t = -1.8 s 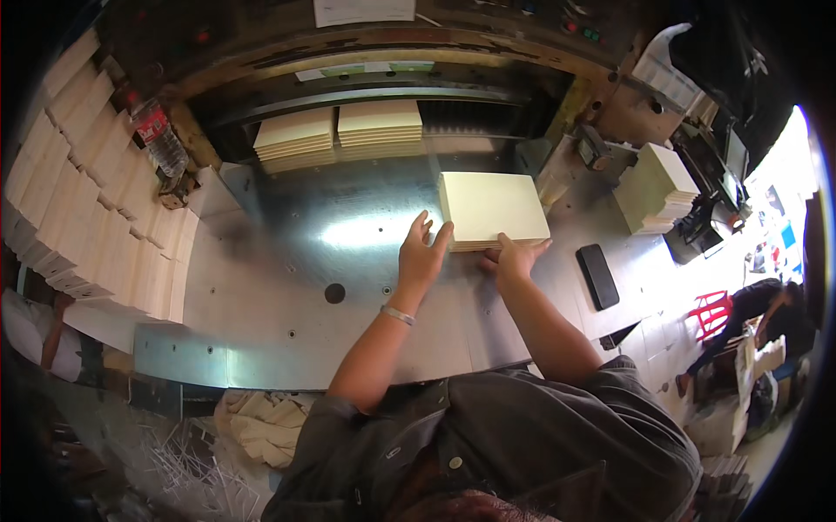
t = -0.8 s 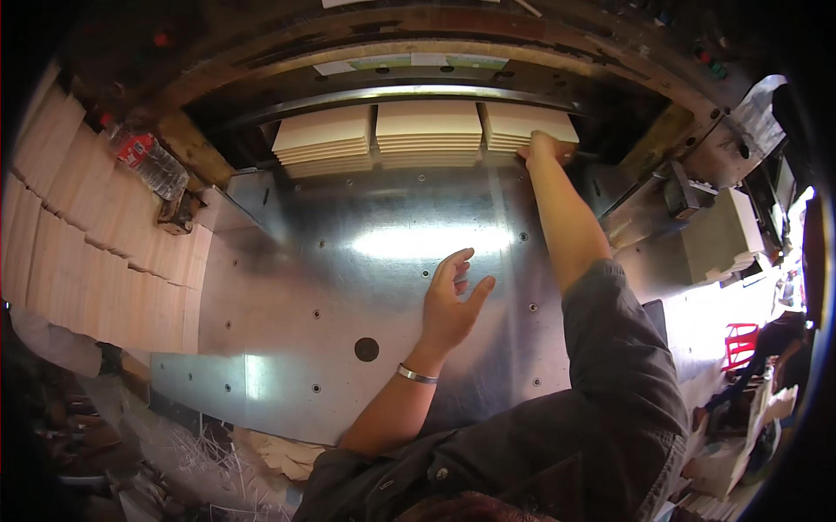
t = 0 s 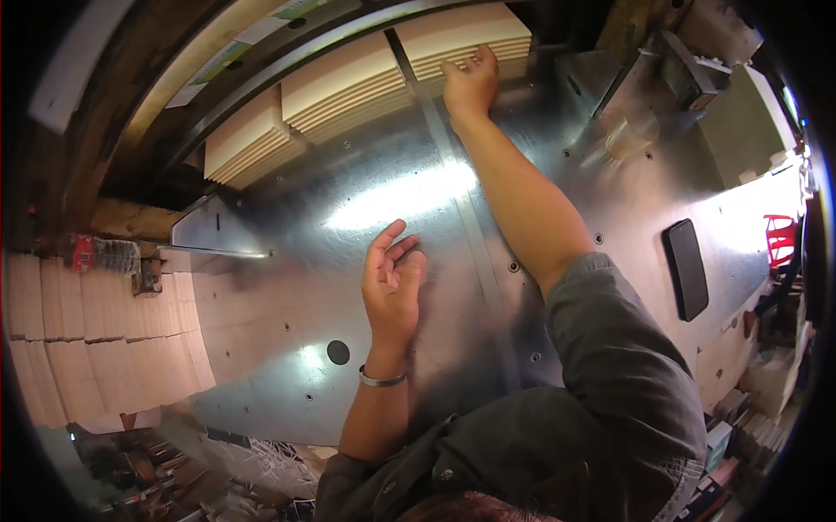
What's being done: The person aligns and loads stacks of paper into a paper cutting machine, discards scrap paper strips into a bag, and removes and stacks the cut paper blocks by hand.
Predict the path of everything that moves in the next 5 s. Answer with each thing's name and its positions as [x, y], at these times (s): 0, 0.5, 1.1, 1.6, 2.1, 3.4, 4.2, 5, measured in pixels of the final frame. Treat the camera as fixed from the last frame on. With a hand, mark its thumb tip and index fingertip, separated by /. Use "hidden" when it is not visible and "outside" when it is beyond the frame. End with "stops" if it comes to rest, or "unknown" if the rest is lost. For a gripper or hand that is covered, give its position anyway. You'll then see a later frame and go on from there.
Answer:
left hand: [414, 253]/[400, 224] [381, 228]/[370, 203] [306, 111]/[325, 103] [344, 82]/[340, 94] [339, 79]/[336, 89] [343, 83]/[337, 94] [260, 122]/[274, 120] [222, 159]/[237, 153]

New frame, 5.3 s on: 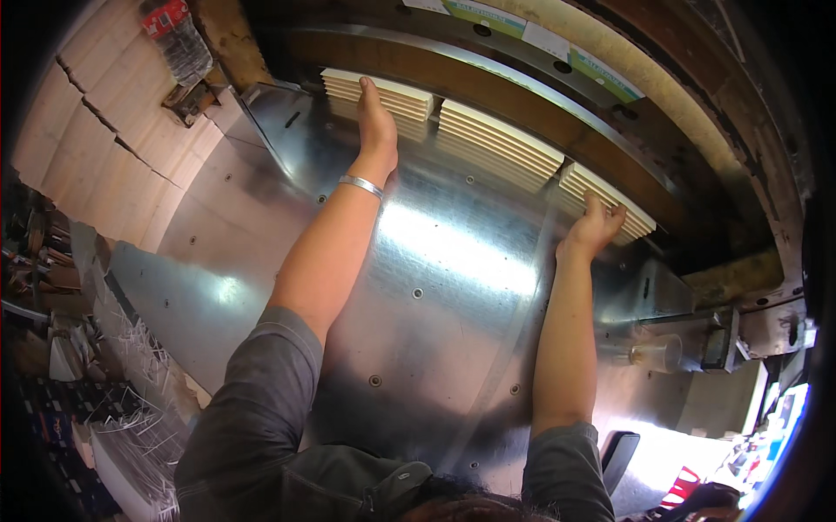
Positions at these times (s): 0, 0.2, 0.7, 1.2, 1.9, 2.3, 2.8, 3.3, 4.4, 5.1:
left hand: [362, 79]/[368, 87] [362, 77]/[364, 86] [365, 77]/[368, 84] [345, 75]/[349, 80] [322, 69]/[339, 69] [342, 74]/[350, 82] [467, 119]/[476, 126] unknown
right hand: [590, 195]/[613, 197] [589, 194]/[614, 197] [591, 195]/[612, 195] [574, 180]/[611, 197] [552, 174]/[597, 192] [573, 180]/[614, 198] [573, 179]/[615, 201] [575, 179]/[615, 201] [555, 210]/[590, 193] [476, 485]/[503, 455]

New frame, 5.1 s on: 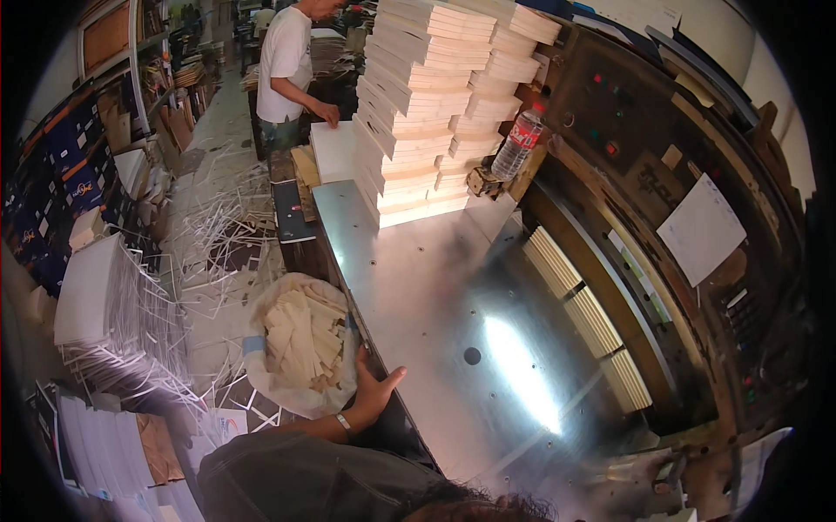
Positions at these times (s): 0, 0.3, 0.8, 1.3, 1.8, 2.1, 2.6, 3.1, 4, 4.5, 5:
bunch of scrap paper strips: hidden hidden hidden hidden [542, 269] [542, 269] [542, 269] [542, 269] [519, 287] [569, 347] [507, 378]
left hand: [402, 370]/[370, 347] [399, 372]/[367, 351] [384, 369]/[356, 348] [379, 369]/[354, 349] [377, 368]/[353, 347] [380, 368]/[353, 346] [418, 360]/[422, 308] [472, 327]/[463, 286] [474, 306]/[463, 277] unknown
right hand: [467, 519]/[506, 498] [471, 518]/[499, 500] outside/[489, 506] outside/[488, 505] outside/[489, 504] outside/[491, 503] [467, 518]/[512, 496] [540, 396]/[571, 373] [515, 298]/[541, 292] [577, 331]/[602, 325] [499, 392]/[541, 364]

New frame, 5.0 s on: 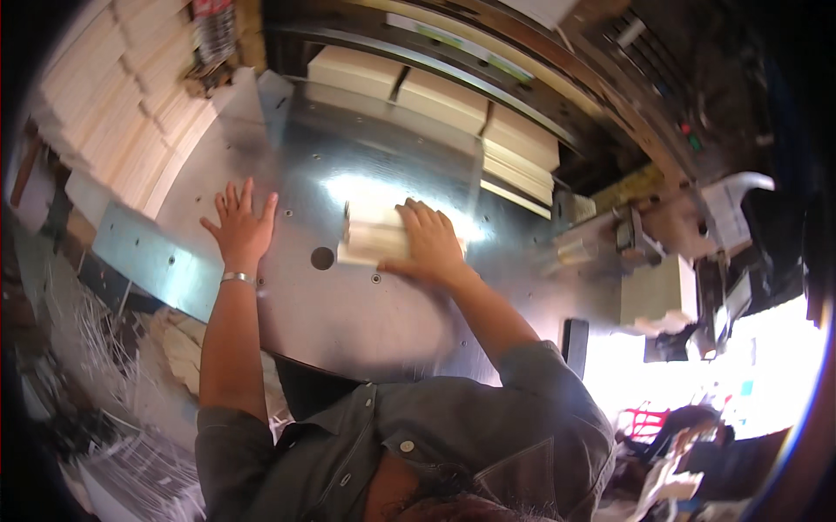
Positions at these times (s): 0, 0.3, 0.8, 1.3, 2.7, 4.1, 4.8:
stack of cream paper blocks: [524, 136] [524, 136] [524, 136] [524, 136] [524, 136] [524, 136] [506, 137]
bunch of scrap paper strips: [385, 235] [459, 248] [457, 256] [453, 245] [209, 367] [202, 365] [202, 365]
right hand: [385, 263]/[407, 202] [464, 245]/[485, 209] [507, 195]/[519, 161] [463, 282]/[483, 219] [329, 387]/[299, 321] [529, 157]/[550, 171] [531, 139]/[531, 147]

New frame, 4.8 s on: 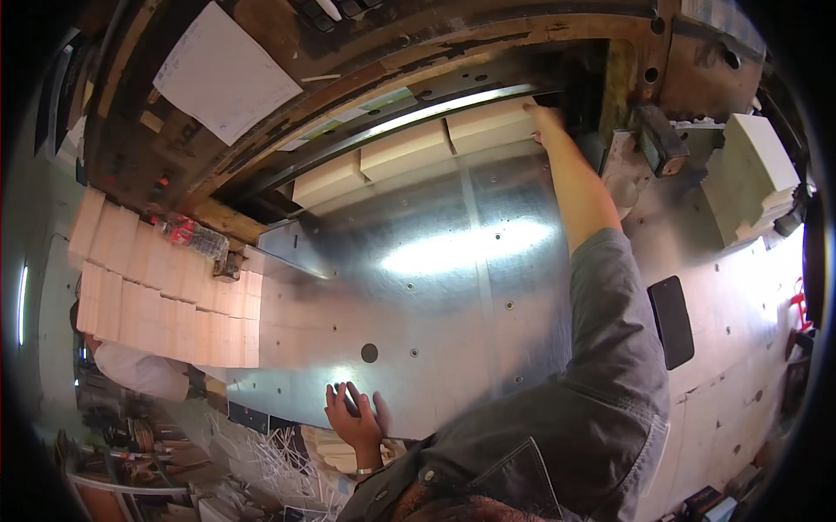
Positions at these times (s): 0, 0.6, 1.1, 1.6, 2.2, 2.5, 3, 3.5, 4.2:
stack of cream paper blocks: [492, 125] [531, 159] [431, 335] [384, 413] [392, 419] [408, 404] [426, 415] [401, 431] [415, 427]
left hand: [364, 397]/[345, 385] [373, 388]/[346, 380] [374, 402]/[334, 414] [358, 435]/[369, 423] [368, 429]/[356, 413] [389, 426]/[358, 386] [402, 434]/[355, 400] [419, 440]/[392, 403] [422, 446]/[400, 412]
right hand: [526, 101]/[538, 107] [564, 168]/[566, 159] [487, 311]/[474, 288] [421, 388]/[409, 355] [437, 416]/[416, 368] [481, 411]/[477, 359] [494, 415]/[481, 376] [467, 407]/[462, 389] [479, 355]/[473, 343]

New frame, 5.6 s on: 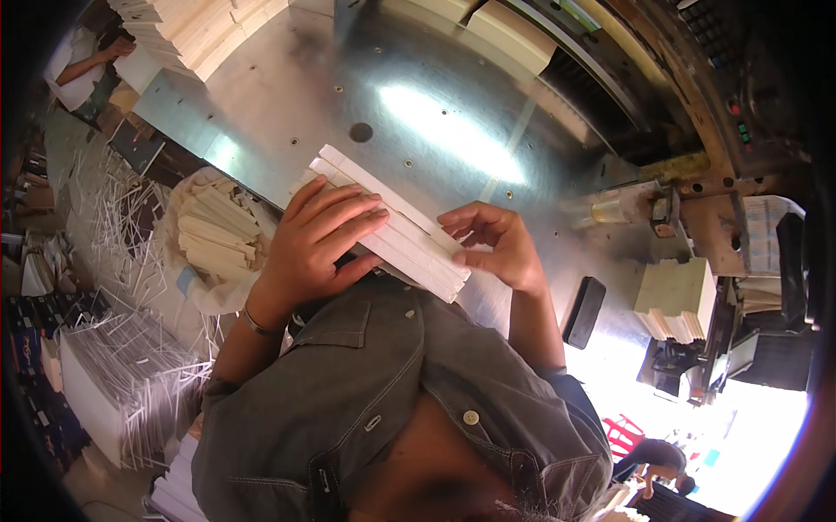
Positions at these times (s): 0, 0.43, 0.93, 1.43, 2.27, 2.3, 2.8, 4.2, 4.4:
stack of cream paper blocks: [388, 224] [395, 227] [406, 220] [414, 202] [402, 218] [402, 217] [440, 158] [442, 147] [442, 151]
left hand: [378, 258]/[378, 217] [380, 258]/[380, 218] [380, 249]/[389, 220] [384, 250]/[395, 225] [379, 254]/[386, 234] [380, 254]/[386, 234] [387, 248]/[392, 226] [334, 199]/[312, 166] [326, 197]/[303, 166]
right hand: [453, 253]/[444, 223] [469, 220]/[483, 174] [467, 202]/[459, 174] [458, 211]/[453, 182] [435, 255]/[418, 216] [437, 250]/[421, 211] [523, 138]/[514, 112] [448, 230]/[459, 173] [488, 150]/[500, 123]

